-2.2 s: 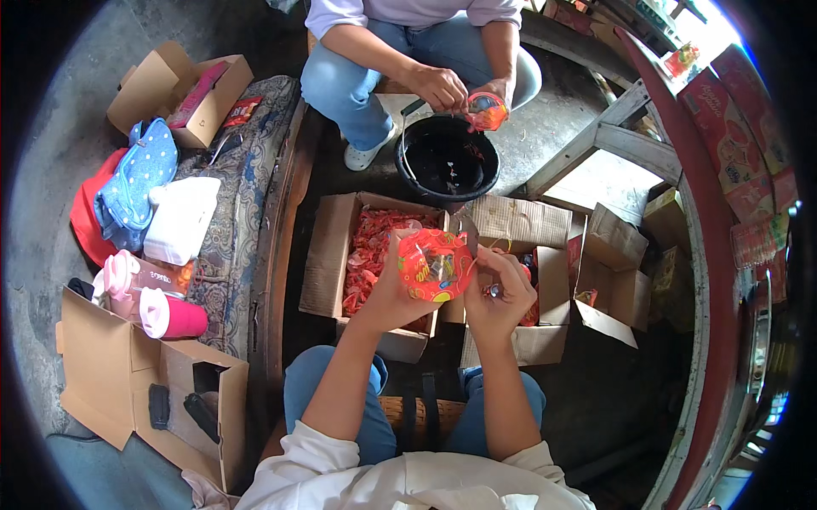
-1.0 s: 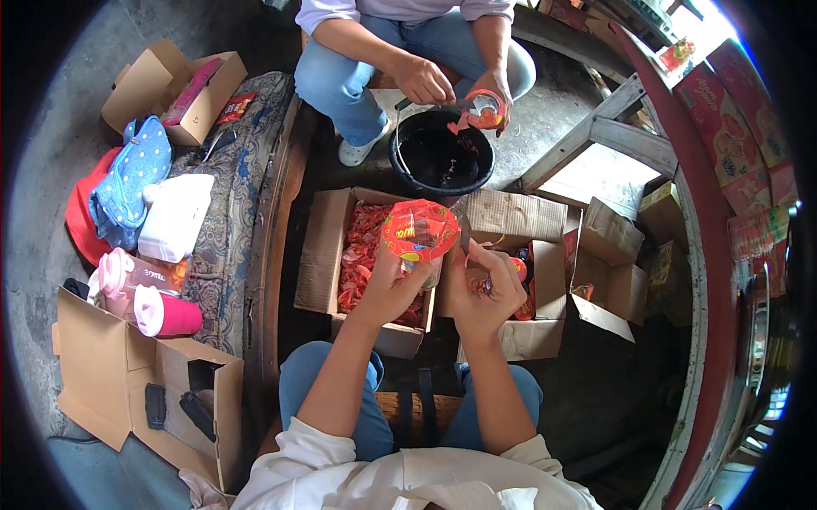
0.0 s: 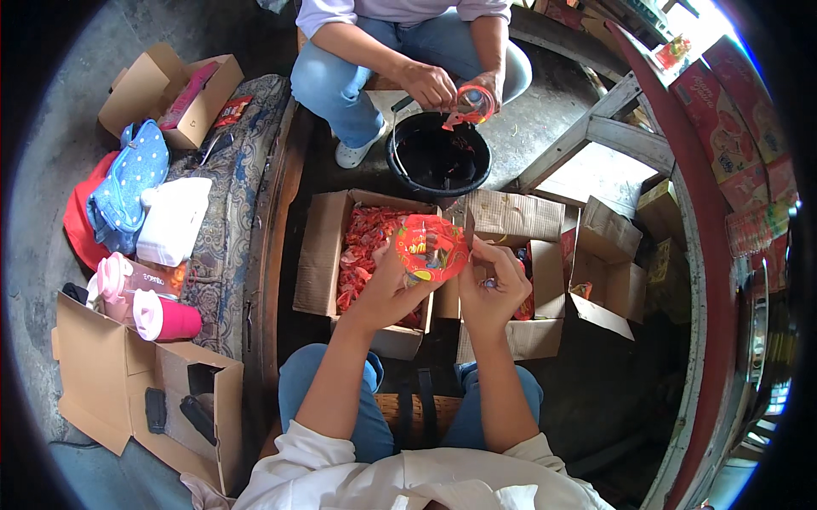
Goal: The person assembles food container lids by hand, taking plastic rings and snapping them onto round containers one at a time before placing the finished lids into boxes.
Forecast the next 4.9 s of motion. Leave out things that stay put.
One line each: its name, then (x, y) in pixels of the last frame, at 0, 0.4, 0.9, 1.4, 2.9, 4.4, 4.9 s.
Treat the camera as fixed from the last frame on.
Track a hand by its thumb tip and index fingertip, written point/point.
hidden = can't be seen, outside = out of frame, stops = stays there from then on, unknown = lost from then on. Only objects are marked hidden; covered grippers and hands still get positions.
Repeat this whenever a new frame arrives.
clear plastic cup with red printed lid: (430, 249) (413, 239) (429, 250) (425, 253) (419, 233) (422, 234) (430, 240)
left hand: (442, 281)/(439, 244) (436, 267)/(428, 235) (445, 278)/(439, 245) (449, 280)/(434, 234) (423, 259)/(422, 226) (442, 265)/(414, 223) (449, 273)/(417, 226)

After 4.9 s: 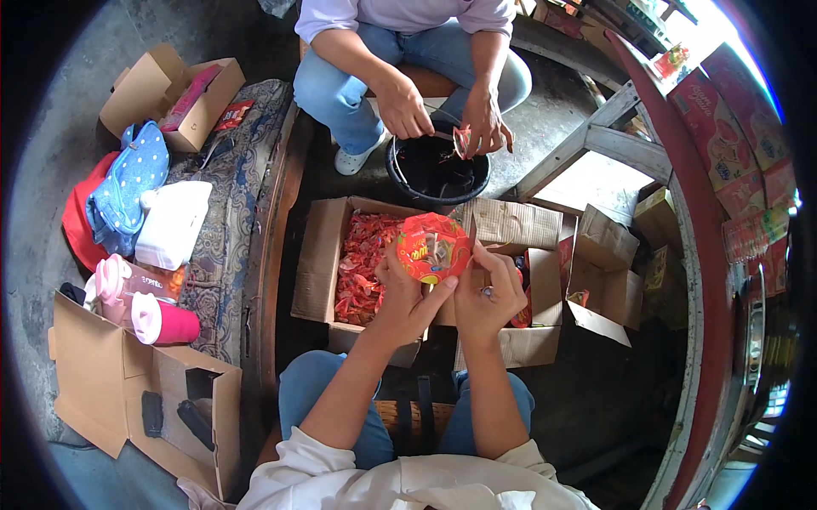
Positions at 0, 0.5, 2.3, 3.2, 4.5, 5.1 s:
clear plastic cup with red printed lid: (431, 247) (423, 242) (428, 249) (431, 251) (418, 248) (412, 247)
small metal knife blade: (471, 238) (462, 240) (468, 238) (470, 237) (469, 240) (457, 249)
left hand: (450, 281)/(419, 234) (437, 270)/(417, 234) (435, 280)/(418, 236) (443, 280)/(423, 237) (429, 272)/(421, 235) (425, 277)/(412, 233)
right hand: (469, 257)/(476, 240) (458, 261)/(467, 247) (468, 257)/(475, 240) (465, 259)/(473, 244) (466, 261)/(475, 247) (454, 270)/(462, 256)

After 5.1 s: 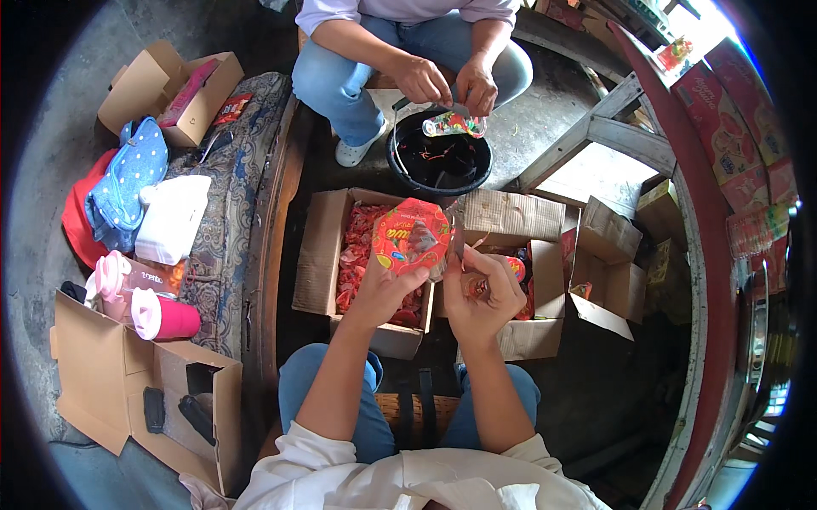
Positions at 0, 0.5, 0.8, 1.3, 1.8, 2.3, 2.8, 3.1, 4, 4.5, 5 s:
left hand: (426, 269)/(412, 224) (427, 274)/(405, 222) (431, 275)/(409, 222) (437, 275)/(414, 218) (440, 280)/(410, 219) (440, 278)/(408, 216) (437, 272)/(404, 214) (444, 275)/(413, 217) (442, 277)/(415, 220) (442, 280)/(415, 220) (437, 288)/(415, 226)

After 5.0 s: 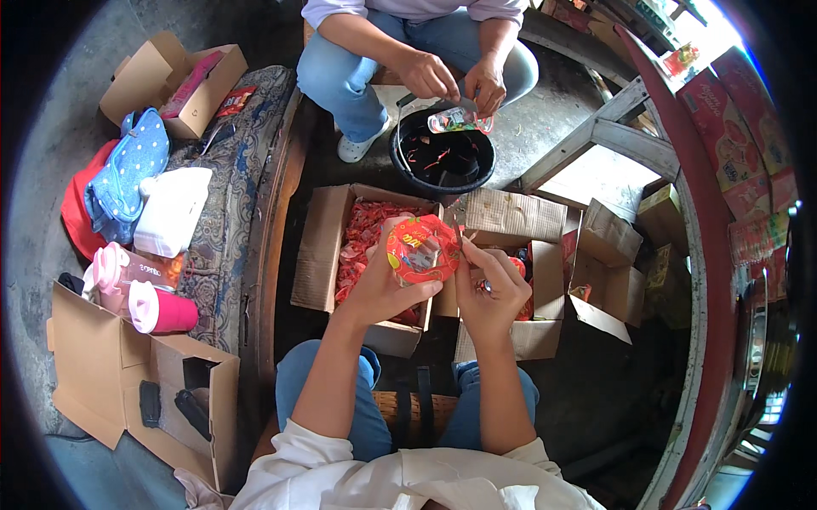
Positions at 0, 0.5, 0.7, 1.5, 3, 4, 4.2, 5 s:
clear plastic cup with red printed lid: (424, 250) (424, 255) (425, 249) (426, 242) (417, 249) (416, 250) (408, 244) (402, 238)
small metal knife blade: (458, 232) (460, 234) (465, 231) (464, 232) (456, 234) (458, 234) (460, 234) (444, 240)
left hand: (439, 286)/(418, 224) (432, 293)/(419, 229) (430, 280)/(413, 220) (446, 274)/(434, 232) (443, 286)/(426, 234) (439, 281)/(424, 229) (428, 266)/(414, 219) (427, 262)/(406, 214)
right hand: (462, 260)/(464, 241) (462, 257)/(466, 238) (466, 254)/(471, 236) (461, 256)/(468, 238) (458, 256)/(461, 237) (455, 259)/(464, 242) (452, 260)/(464, 240) (449, 267)/(452, 255)

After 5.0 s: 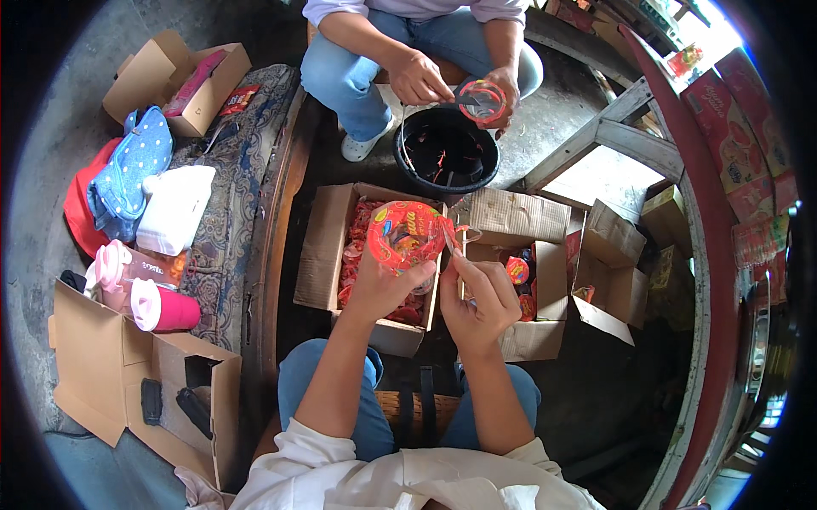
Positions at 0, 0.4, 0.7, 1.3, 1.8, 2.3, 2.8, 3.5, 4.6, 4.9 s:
clear plastic cup with red printed lid: (406, 237) (406, 238) (419, 246) (424, 234) (427, 235) (425, 235) (417, 231) (423, 236) (398, 233) (350, 213)
small metal knife blade: (448, 240) (447, 241) (462, 238) (465, 240) (468, 237) (472, 230) (461, 232) (461, 228) (455, 230) (428, 238)
left hand: (431, 262)/(410, 213) (433, 266)/(411, 215) (446, 279)/(426, 223) (447, 264)/(433, 226) (447, 267)/(429, 225) (448, 262)/(430, 225) (440, 260)/(425, 223) (439, 264)/(426, 221) (412, 249)/(397, 205) (383, 230)/(336, 182)
right hand: (453, 267)/(456, 254) (453, 266)/(456, 254) (460, 261)/(466, 246) (462, 258)/(467, 246) (461, 256)/(470, 243) (459, 252)/(470, 240) (457, 256)/(464, 245) (460, 251)/(466, 238) (452, 253)/(461, 237) (437, 263)/(439, 232)

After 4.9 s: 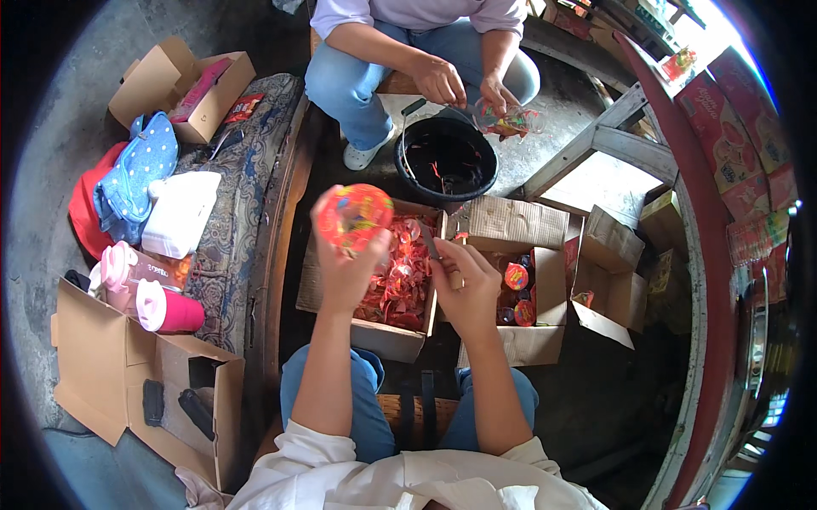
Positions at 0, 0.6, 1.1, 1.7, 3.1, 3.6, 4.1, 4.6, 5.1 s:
clear plastic cup with red printed lid: (354, 218) (324, 215) (329, 215) (375, 263) (398, 250) (408, 256) stops
small metal knife blade: (429, 242) (420, 245) (423, 248) (433, 240) (453, 235) (429, 254) (430, 250) (428, 249) (436, 249)
left hand: (386, 234)/(340, 188) (361, 225)/(297, 186) (366, 227)/(304, 184) (372, 257)/(389, 241) (415, 282)/(402, 233) (420, 285)/(408, 234) stops
right hand: (437, 267)/(439, 236) (431, 268)/(452, 217) (428, 269)/(460, 215) (433, 260)/(472, 210) (463, 250)/(468, 226) (454, 265)/(447, 254) (455, 266)/(448, 253) (454, 265)/(446, 253) (463, 261)/(459, 253)

